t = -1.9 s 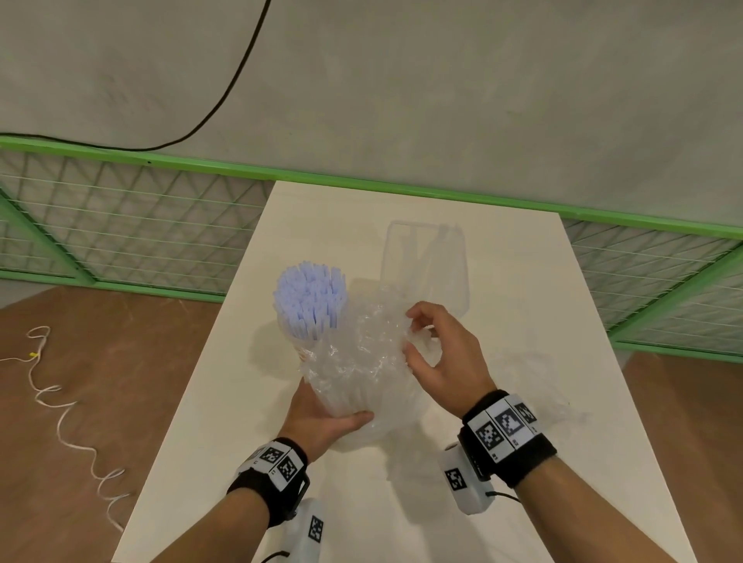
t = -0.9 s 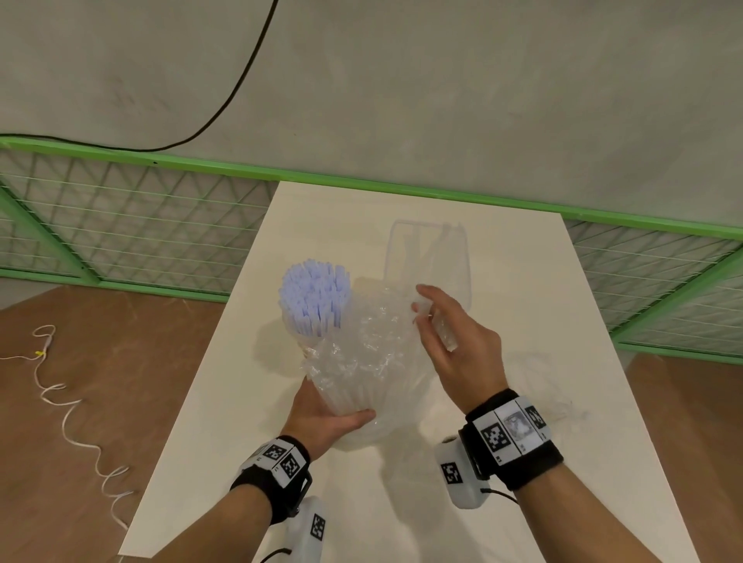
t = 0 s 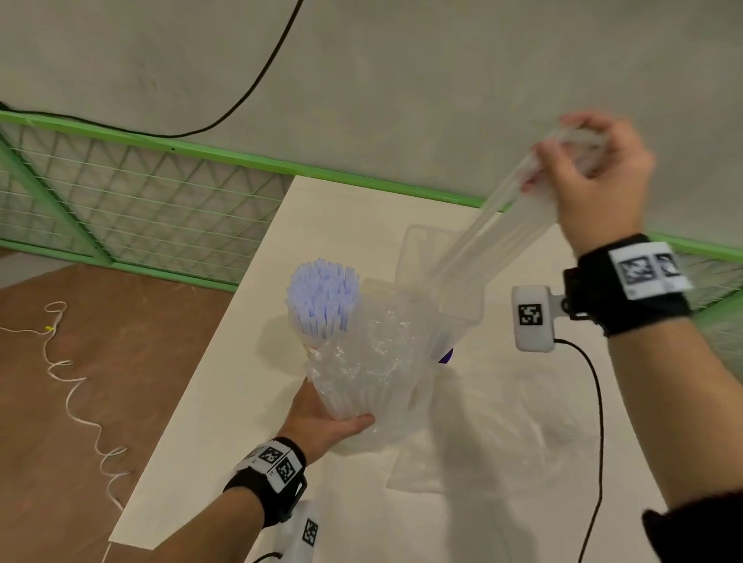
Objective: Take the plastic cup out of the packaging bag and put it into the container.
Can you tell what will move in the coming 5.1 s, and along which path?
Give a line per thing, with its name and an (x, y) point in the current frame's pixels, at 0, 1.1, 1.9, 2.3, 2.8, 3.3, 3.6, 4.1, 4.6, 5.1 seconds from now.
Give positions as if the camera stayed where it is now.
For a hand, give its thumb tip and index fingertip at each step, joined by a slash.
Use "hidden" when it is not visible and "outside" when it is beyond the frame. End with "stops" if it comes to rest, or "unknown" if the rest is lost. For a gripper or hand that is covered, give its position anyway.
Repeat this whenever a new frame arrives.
bunch of clear straws: (507, 221) (436, 272) hidden hidden hidden hidden hidden hidden hidden hidden
bunch of clear straws: hidden hidden hidden hidden hidden hidden (416, 362) (420, 360) (431, 351) (567, 215)
left hand: (377, 421)/(348, 376) (375, 421)/(353, 381) (371, 429)/(356, 393) (370, 428)/(356, 390) (369, 427)/(354, 388) stops
right hand: (545, 142)/(566, 123) (431, 222)/(424, 221) (435, 364)/(420, 301) (409, 365)/(413, 333) (407, 353)/(408, 339) (403, 353)/(402, 336) (405, 351)/(414, 334) (405, 341)/(417, 318) (426, 320)/(437, 307) (610, 116)/(652, 97)

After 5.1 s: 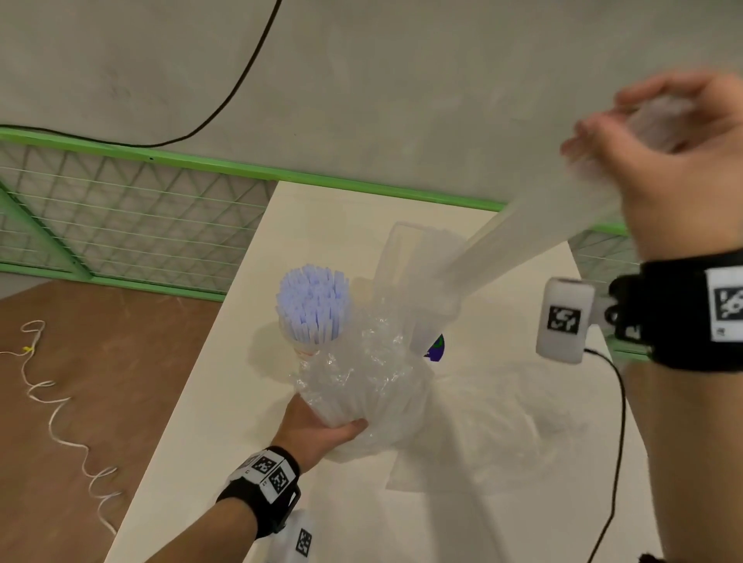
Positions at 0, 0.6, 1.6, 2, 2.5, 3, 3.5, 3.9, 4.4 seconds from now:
bunch of clear straws: hidden hidden hidden hidden hidden (402, 356) (423, 332) (490, 199) hidden
right hand: (583, 116)/(621, 97) (416, 232)/(414, 215) (434, 292)/(400, 273) (395, 366)/(388, 312) (391, 348)/(386, 326) (400, 336)/(387, 318) (429, 287)/(431, 266) (512, 129)/(523, 109) (408, 271)/(406, 222)

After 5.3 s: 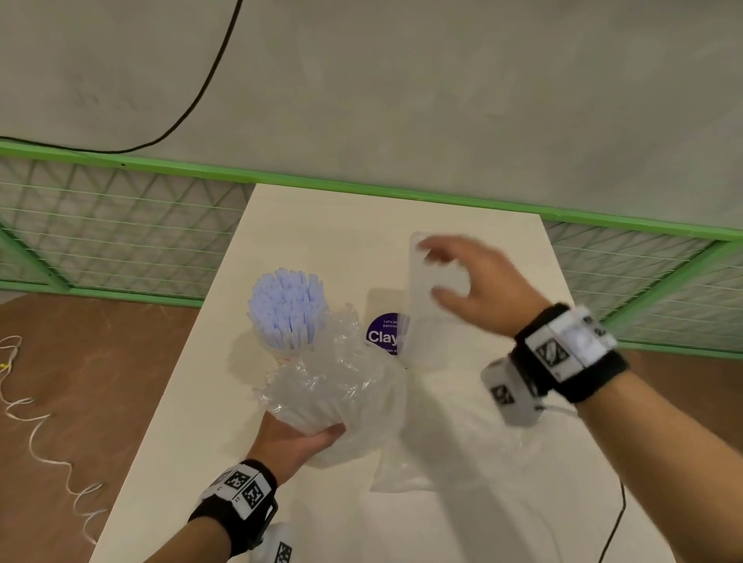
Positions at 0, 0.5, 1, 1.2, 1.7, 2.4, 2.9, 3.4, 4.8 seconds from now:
bunch of clear straws: hidden hidden (393, 362) (389, 363) (380, 375) (409, 346) (521, 208) hidden hidden
right hand: (431, 290)/(422, 242) (372, 385)/(373, 364) (387, 350)/(385, 342) (384, 353)/(384, 342) (368, 371)/(364, 348) (414, 300)/(423, 288) (538, 150)/(576, 115) (441, 272)/(443, 221) (376, 404)/(372, 311)

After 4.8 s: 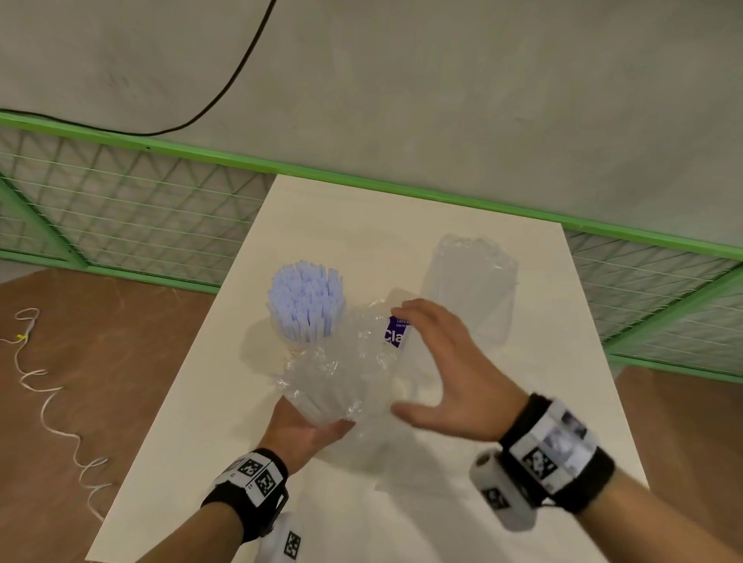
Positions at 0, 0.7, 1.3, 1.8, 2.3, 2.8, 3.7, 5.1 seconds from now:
bunch of clear straws: hidden (388, 360) (389, 371) (395, 373) (438, 337) (544, 234) hidden hidden
right hand: (392, 404)/(394, 310) (371, 375)/(398, 316) (385, 347)/(386, 325) (398, 332)/(396, 328) (464, 271)/(477, 264) (620, 168)/(634, 169) (427, 304)/(418, 261) (402, 402)/(420, 341)

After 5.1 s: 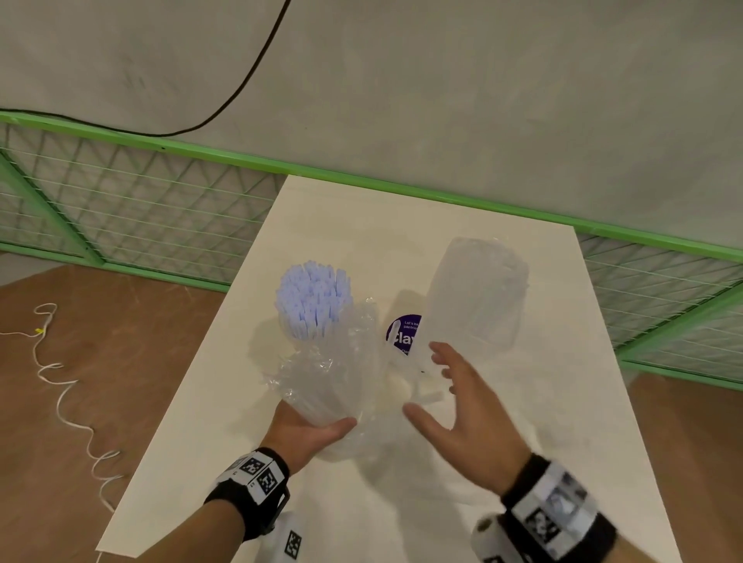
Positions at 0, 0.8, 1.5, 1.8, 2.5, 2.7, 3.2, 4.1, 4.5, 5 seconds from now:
bunch of clear straws: hidden (369, 356) (398, 349) (394, 361) (466, 306) (568, 235) (481, 291) hidden hidden hidden
right hand: (408, 404)/(427, 343) (362, 362)/(358, 331) (388, 332)/(405, 284) (379, 341)/(385, 328) (491, 235)/(513, 219) (618, 152)/(663, 139) (477, 273)/(480, 241) (451, 269)/(448, 233) (367, 347)/(345, 295) (353, 363)/(338, 330)

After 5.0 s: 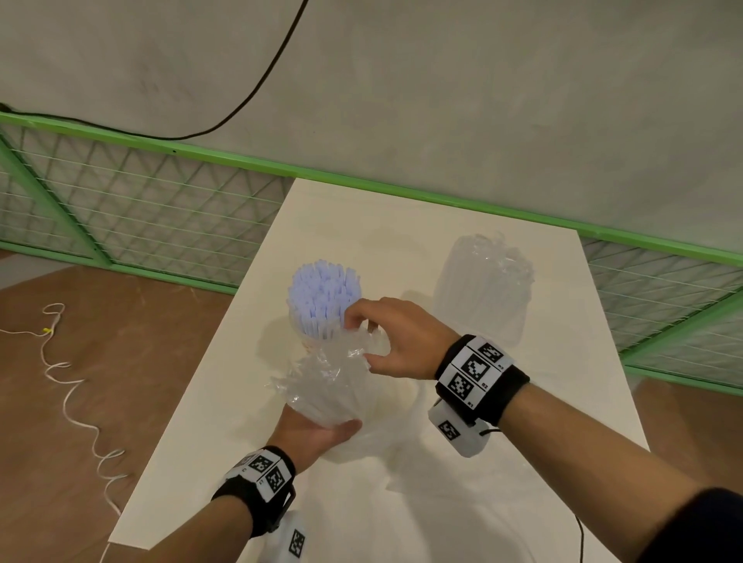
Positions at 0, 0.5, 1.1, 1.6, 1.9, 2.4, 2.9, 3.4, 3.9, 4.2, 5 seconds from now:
clear plastic bag of transparent straws: (341, 394) (342, 394) (340, 394) (343, 392) (344, 392) (351, 392) (349, 392) (348, 391) (329, 388) (332, 386) (332, 381)
bunch of clear straws: (365, 351) (363, 357) (366, 354) (398, 354) (415, 337) (473, 259) (495, 276) hidden hidden hidden hidden
right hand: (362, 359)/(348, 326) (374, 358)/(320, 316) (359, 357)/(353, 334) (386, 330)/(384, 316) (412, 293)/(417, 279) (505, 187)/(517, 173) (496, 222)/(503, 214) (462, 282)/(457, 246) (324, 455)/(373, 339) (397, 421)/(395, 338) (357, 392)/(374, 310)

